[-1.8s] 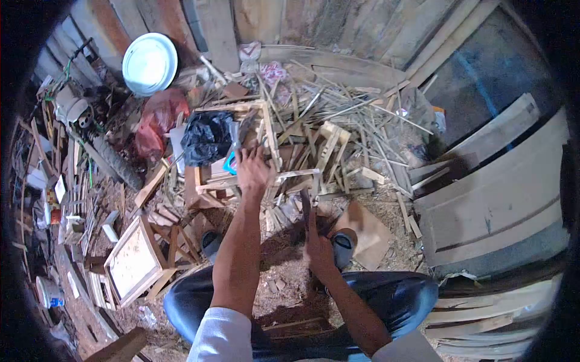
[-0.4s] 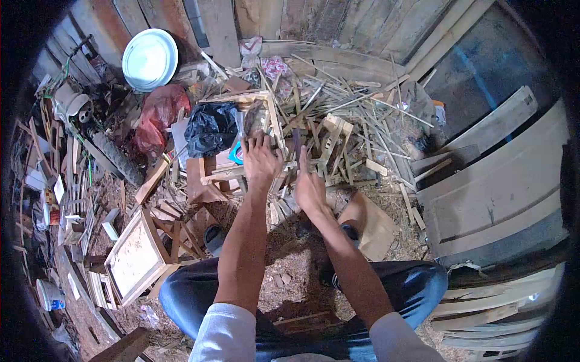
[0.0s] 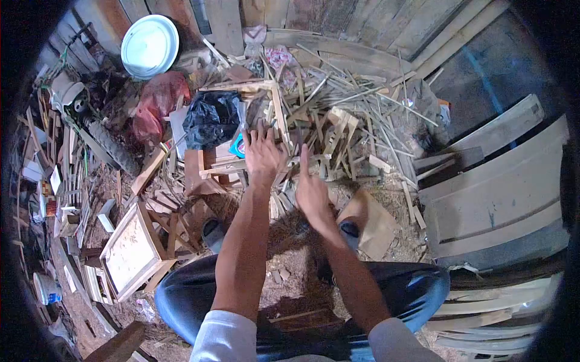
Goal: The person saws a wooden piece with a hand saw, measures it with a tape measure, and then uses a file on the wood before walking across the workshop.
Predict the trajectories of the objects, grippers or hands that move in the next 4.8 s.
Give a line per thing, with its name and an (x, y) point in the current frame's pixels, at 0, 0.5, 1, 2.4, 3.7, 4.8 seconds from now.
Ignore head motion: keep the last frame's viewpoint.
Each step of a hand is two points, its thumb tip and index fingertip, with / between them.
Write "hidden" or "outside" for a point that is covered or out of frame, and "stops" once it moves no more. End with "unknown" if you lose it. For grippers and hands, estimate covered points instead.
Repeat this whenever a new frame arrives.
small dark-bladed hand saw: (300, 156) (308, 154) (306, 191) (317, 164) (321, 222) (320, 189)
right hand: (304, 186)/(311, 153) (307, 183)/(321, 151) (305, 219)/(316, 186) (314, 190)/(330, 160) (318, 239)/(330, 214) (310, 214)/(329, 188)

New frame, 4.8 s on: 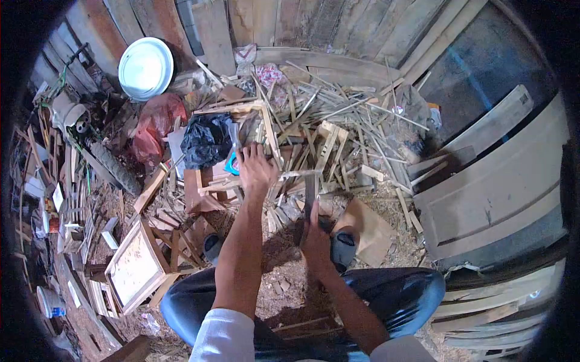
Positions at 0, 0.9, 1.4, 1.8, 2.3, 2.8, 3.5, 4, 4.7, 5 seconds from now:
small dark-bladed hand saw: (310, 201) (310, 231) (293, 161) (306, 236) (292, 164) (309, 220) (287, 218) (295, 163) (291, 163) (309, 233)
right hand: (302, 226)/(319, 199) (305, 244)/(316, 223) (296, 185)/(303, 154) (306, 239)/(315, 221) (297, 186)/(303, 154) (310, 243)/(319, 215) (289, 243)/(293, 217) (297, 183)/(306, 154) (295, 187)/(300, 156) (305, 250)/(314, 226)

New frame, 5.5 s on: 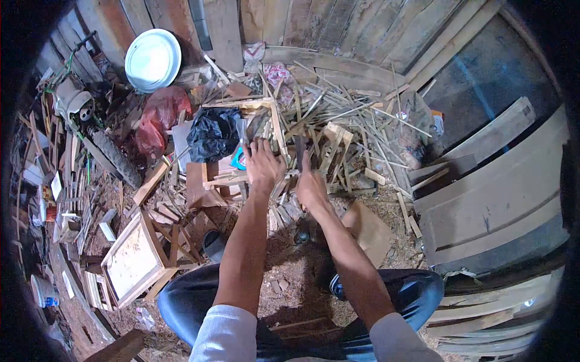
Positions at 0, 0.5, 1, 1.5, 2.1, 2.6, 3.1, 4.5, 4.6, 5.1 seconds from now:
small dark-bladed hand saw: (301, 159) (305, 268) (316, 183) (305, 219) (289, 223) stops
blue and pink tape measure: (239, 159) (239, 159) (239, 159) (239, 159) (243, 161) (246, 162) (244, 157) (303, 168) (301, 168) (308, 167)
short wooden strip: (264, 176) (262, 174) (263, 177) (271, 166) (250, 179) (232, 172) (175, 183) (264, 184) (265, 190) (251, 195)
left hand: (277, 153)/(265, 140) (277, 154)/(264, 137) (283, 171)/(280, 160) (279, 166)/(283, 160) (254, 180)/(256, 173) (221, 151)/(220, 148) (154, 166)/(148, 159) (275, 172)/(274, 164) (274, 171)/(272, 163) (254, 159)/(255, 153)
right hand: (301, 177)/(312, 148) (298, 240)/(304, 220) (318, 203)/(331, 175) (311, 223)/(316, 211) (270, 164)/(260, 150) (248, 155)/(249, 155) (248, 160)/(240, 146) (293, 183)/(304, 176) (295, 183)/(304, 176) (306, 175)/(304, 169)

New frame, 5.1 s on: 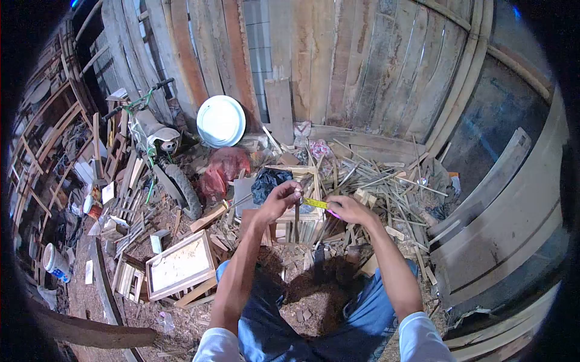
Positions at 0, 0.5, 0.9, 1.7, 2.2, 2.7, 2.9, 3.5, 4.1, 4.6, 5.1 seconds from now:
blue and pink tape measure: (333, 209) (335, 213) (325, 208) (327, 203) (342, 200) (349, 192) (349, 192) (345, 194) (340, 195) (322, 193) (331, 198)
short wooden strip: (297, 214) (315, 198) (312, 197) (311, 200) (308, 192) (309, 186) (310, 187) (308, 188) (284, 206) (294, 213) (294, 217)
left hand: (302, 194)/(302, 191) (304, 187)/(303, 178) (308, 192)/(305, 180) (300, 187)/(301, 187) (281, 181)/(283, 179) (276, 178)/(277, 175) (278, 179)/(280, 176) (278, 178)/(280, 177) (265, 179)/(267, 185) (308, 196)/(304, 197) (278, 196)/(272, 197)
right hand: (329, 206)/(329, 205) (330, 199)/(332, 203) (320, 198)/(325, 206) (323, 198)/(327, 195) (348, 178)/(345, 193) (355, 174)/(354, 186) (356, 174)/(353, 185) (352, 176)/(350, 189) (330, 194)/(338, 190) (320, 174)/(332, 192) (326, 179)/(332, 195)

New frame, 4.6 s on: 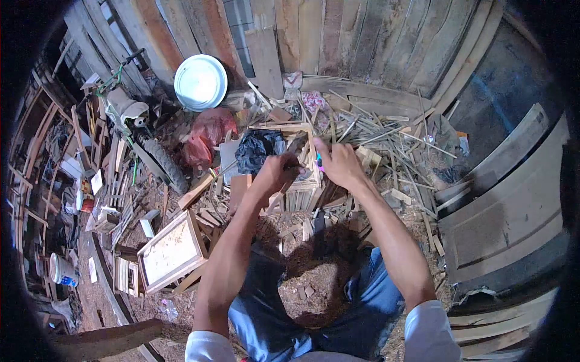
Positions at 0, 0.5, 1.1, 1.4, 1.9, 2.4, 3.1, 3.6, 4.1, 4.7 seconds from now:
blue and pink tape measure: (320, 161) (330, 165) (293, 152) (270, 143) stops
long wooden strip: hidden hidden hidden hidden hidden hidden (352, 206) (350, 206) (368, 189) (349, 148)
left hand: (301, 166)/(296, 166) (266, 163)/(259, 165) (271, 156)/(265, 159) (267, 154)/(267, 150) (282, 157)/(282, 154) (347, 216)/(346, 210) (350, 205)/(347, 206) (342, 204)/(341, 202) (366, 196)/(367, 195) (345, 131)/(343, 129)
right hand: (315, 137)/(332, 159) (324, 141)/(332, 160) (292, 137)/(291, 143) (274, 133)/(273, 139) (353, 124)/(349, 128) (402, 168)/(401, 169) (358, 208)/(362, 201) (357, 216)/(354, 213) (382, 209)/(374, 207) (365, 205)/(365, 208)

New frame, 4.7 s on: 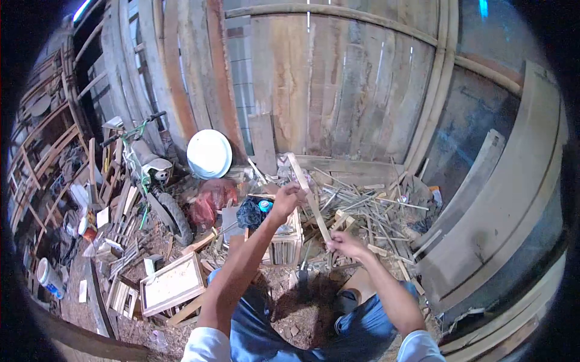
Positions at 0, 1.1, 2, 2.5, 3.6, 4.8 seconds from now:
blue and pink tape measure: (266, 206) (266, 206) (266, 206) (262, 205) (297, 207) (308, 211)
long wooden strip: (311, 201) (279, 179) (244, 217) (238, 223) (276, 220) (267, 211)
left hand: (306, 189)/(305, 188) (282, 175)/(287, 178) (241, 205)/(241, 204) (233, 208)/(232, 210) (278, 197)/(283, 199) (275, 189)/(275, 196)
right hand: (326, 240)/(327, 243) (310, 218)/(312, 214) (282, 215)/(281, 215) (261, 209)/(264, 196) (294, 202)/(297, 198) (301, 213)/(305, 200)

